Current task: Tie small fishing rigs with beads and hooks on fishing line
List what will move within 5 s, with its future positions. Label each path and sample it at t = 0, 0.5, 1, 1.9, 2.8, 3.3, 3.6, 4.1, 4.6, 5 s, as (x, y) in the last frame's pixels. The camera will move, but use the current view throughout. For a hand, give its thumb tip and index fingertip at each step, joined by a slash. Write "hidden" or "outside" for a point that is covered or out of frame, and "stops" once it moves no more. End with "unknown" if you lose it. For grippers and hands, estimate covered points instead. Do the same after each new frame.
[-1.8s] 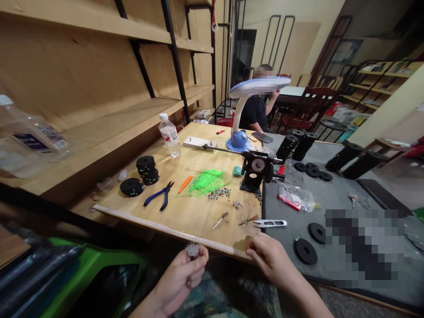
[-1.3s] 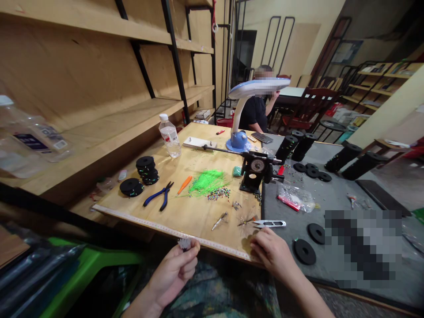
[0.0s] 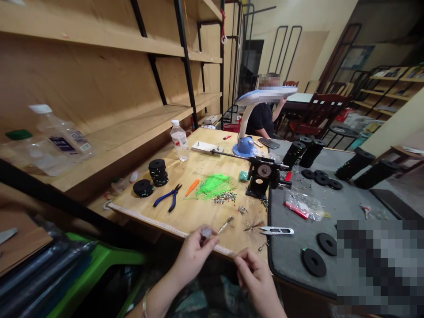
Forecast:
small gray tackle bundle with wire stem: (207, 232) (206, 222) (206, 215) stops
silver thread snips: (278, 231) (278, 231) (278, 231) (276, 220) (258, 276) (255, 275) (255, 275) (280, 251) (292, 227) (292, 227)
thin fishing line rig with beads: (229, 254) (242, 248) (250, 260) (244, 257) (249, 266) (250, 272) (251, 272) (245, 267) (225, 250) (219, 251)
left hand: (217, 237)/(216, 235) (214, 225)/(216, 222) (250, 258)/(248, 260) (245, 254)/(243, 258) (246, 262)/(247, 269) (249, 272)/(250, 279) (249, 272)/(251, 277) (245, 266)/(243, 271) (226, 249)/(224, 254) (219, 246)/(218, 253)
right hand: (236, 255)/(237, 269) (250, 252)/(245, 255) (246, 261)/(241, 265) (285, 227)/(282, 231) (264, 286)/(254, 286) (258, 283)/(253, 284) (259, 283)/(255, 288) (281, 261)/(279, 255) (259, 240)/(255, 230) (220, 251)/(221, 259)

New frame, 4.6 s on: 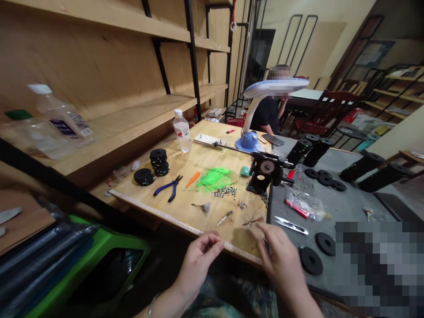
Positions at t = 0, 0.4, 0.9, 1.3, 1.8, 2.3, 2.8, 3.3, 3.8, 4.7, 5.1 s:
thin fishing line rig with beads: (223, 243) (217, 244) (208, 242) (209, 243) (208, 238) (215, 241) (226, 246) (229, 247) stops
left hand: (224, 243)/(222, 247) (217, 239)/(216, 246) (196, 240)/(198, 243) (203, 262)/(208, 260) (205, 263)/(209, 252) (208, 273)/(211, 240) stops
right hand: (258, 236)/(254, 226) (219, 244)/(219, 252) (220, 243)/(218, 249) (214, 238)/(212, 243) (213, 235)/(211, 240) (221, 237)/(220, 243) (245, 249)/(243, 256) (256, 257)/(249, 259) (255, 255)/(251, 261) stops

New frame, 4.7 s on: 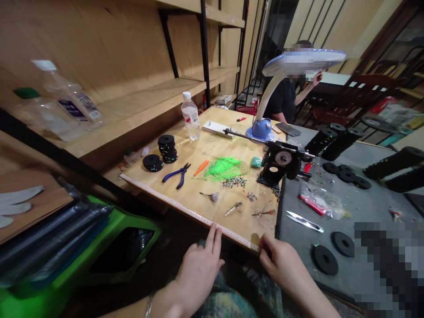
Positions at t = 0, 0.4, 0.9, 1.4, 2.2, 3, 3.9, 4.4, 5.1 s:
thin fishing line rig with beads: (238, 239) (238, 239) (239, 239) (238, 239) (236, 237) (245, 244) (259, 260) (257, 262) (261, 261)
left hand: (215, 259)/(219, 230) (214, 259)/(219, 230) (214, 259)/(219, 230) (215, 259)/(219, 230) (218, 260)/(219, 228) (227, 249)/(233, 238) (254, 263)/(255, 270) (254, 265)/(256, 271) (255, 262)/(252, 265)
right hand: (265, 250)/(261, 254) (265, 248)/(261, 252) (266, 250)/(264, 254) (263, 248)/(259, 252) (257, 245)/(255, 250) (262, 247)/(259, 254) (267, 263)/(265, 269) (262, 264)/(260, 270) (271, 267)/(262, 259)

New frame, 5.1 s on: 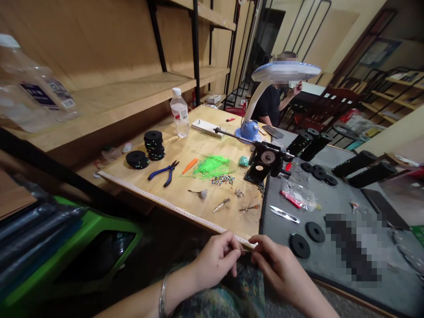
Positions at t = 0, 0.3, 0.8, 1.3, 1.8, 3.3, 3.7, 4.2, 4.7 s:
thin fishing line rig with beads: (247, 250) (249, 256) (255, 260) (254, 262) (255, 260) (257, 258) stops
left hand: (241, 251)/(239, 254) (245, 264)/(244, 257) (252, 260)/(249, 262) (249, 264)/(251, 270) (246, 263)/(248, 268) (255, 264)/(254, 265) (249, 258)/(250, 262) stops
right hand: (255, 255)/(248, 248) (255, 257)/(248, 252) (262, 264)/(253, 264) (258, 261)/(257, 273) (263, 256)/(264, 271) (259, 259)/(263, 274) (259, 257)/(256, 262) (260, 261)/(262, 268) (265, 260)/(267, 266)

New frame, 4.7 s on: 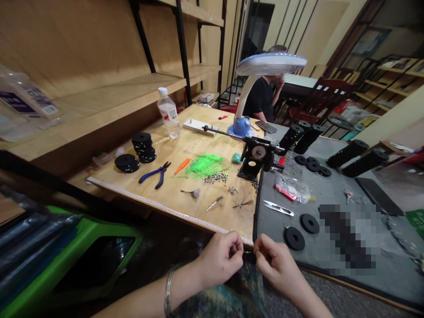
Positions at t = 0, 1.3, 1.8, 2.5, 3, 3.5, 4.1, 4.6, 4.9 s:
black foam spool: (295, 238) (295, 238) (295, 238) (293, 240) (253, 263) (238, 246) (243, 267) (235, 250) (237, 271)
thin fishing line rig with beads: (249, 252) (247, 254) (246, 249) (250, 248) (254, 248) (242, 256) (247, 252) (241, 262) (241, 268)
left hand: (240, 255)/(241, 258) (242, 257)/(243, 261) (241, 251)/(241, 257) (224, 260)/(225, 266) (229, 273)/(237, 247) (239, 259)/(237, 228) (238, 291)/(246, 237) (241, 259)/(240, 236) (238, 277)/(241, 263)
right hand: (258, 255)/(260, 260) (252, 256)/(252, 264) (252, 250)/(249, 257) (291, 238)/(297, 236) (258, 257)/(248, 250) (245, 257)/(233, 256) (250, 248)/(250, 258) (243, 264)/(244, 275) (247, 263)/(250, 273)

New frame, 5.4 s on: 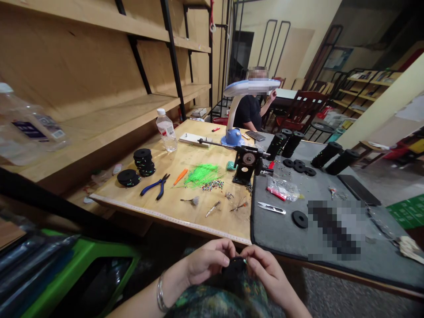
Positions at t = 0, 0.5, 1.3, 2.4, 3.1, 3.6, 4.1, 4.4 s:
black foam spool: (235, 269) (234, 252) (234, 255) (241, 263) (239, 262) (240, 263) (241, 265) (243, 266)
thin fishing line rig with beads: (243, 261) (241, 253) hidden hidden (248, 261) (247, 261) (247, 268) (246, 269)
left hand: (229, 267)/(234, 258) (237, 258)/(235, 253) (244, 260)/(238, 255) (242, 254)/(240, 253) (241, 256)/(238, 246) (246, 270)/(242, 248) (244, 276)/(243, 251) (242, 278)/(243, 253)
right hand: (247, 258)/(241, 261) (241, 258)/(242, 259) (243, 265)/(238, 266) (239, 266)/(235, 260) (253, 256)/(252, 266) (250, 257)/(247, 264) (252, 255)/(251, 266) (254, 260)/(252, 270)

